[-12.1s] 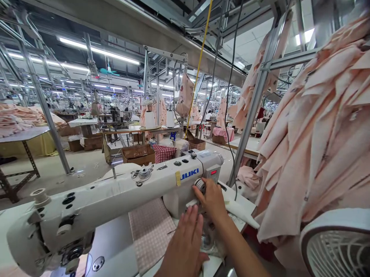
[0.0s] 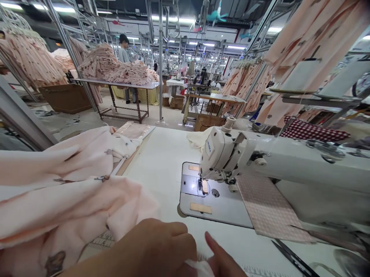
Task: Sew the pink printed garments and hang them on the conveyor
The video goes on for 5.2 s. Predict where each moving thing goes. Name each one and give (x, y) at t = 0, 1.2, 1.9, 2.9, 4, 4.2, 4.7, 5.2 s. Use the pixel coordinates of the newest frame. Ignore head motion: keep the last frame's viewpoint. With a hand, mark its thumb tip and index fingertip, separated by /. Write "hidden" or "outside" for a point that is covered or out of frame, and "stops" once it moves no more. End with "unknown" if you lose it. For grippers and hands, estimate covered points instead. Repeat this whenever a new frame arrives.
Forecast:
pink printed garment: (81, 212) (104, 206) (124, 194) (140, 187) (137, 177) stops
left hand: (182, 262)/(181, 264) (182, 189)/(187, 190) (201, 218)/(204, 192) (199, 184)/(194, 189) (191, 201)/(192, 206) (193, 204)/(193, 209) (194, 199)/(193, 203) (193, 205)/(196, 206)

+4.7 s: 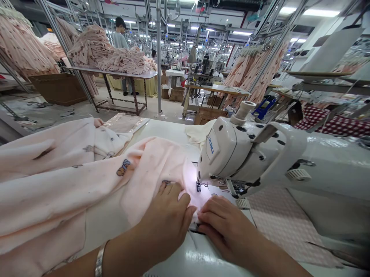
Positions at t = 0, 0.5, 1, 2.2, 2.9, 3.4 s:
pink printed garment: (116, 183) (117, 185) (117, 181) (121, 181) (121, 179) (115, 202)
left hand: (189, 210)/(188, 214) (188, 218)/(191, 218) (192, 201)/(193, 197) (196, 202)/(195, 209) (199, 195)/(195, 200) (171, 224)/(176, 218)
right hand: (204, 224)/(200, 225) (223, 206)/(216, 201) (205, 210)/(195, 204) (206, 211)/(200, 213) (218, 197)/(211, 196) (207, 219)/(199, 215)

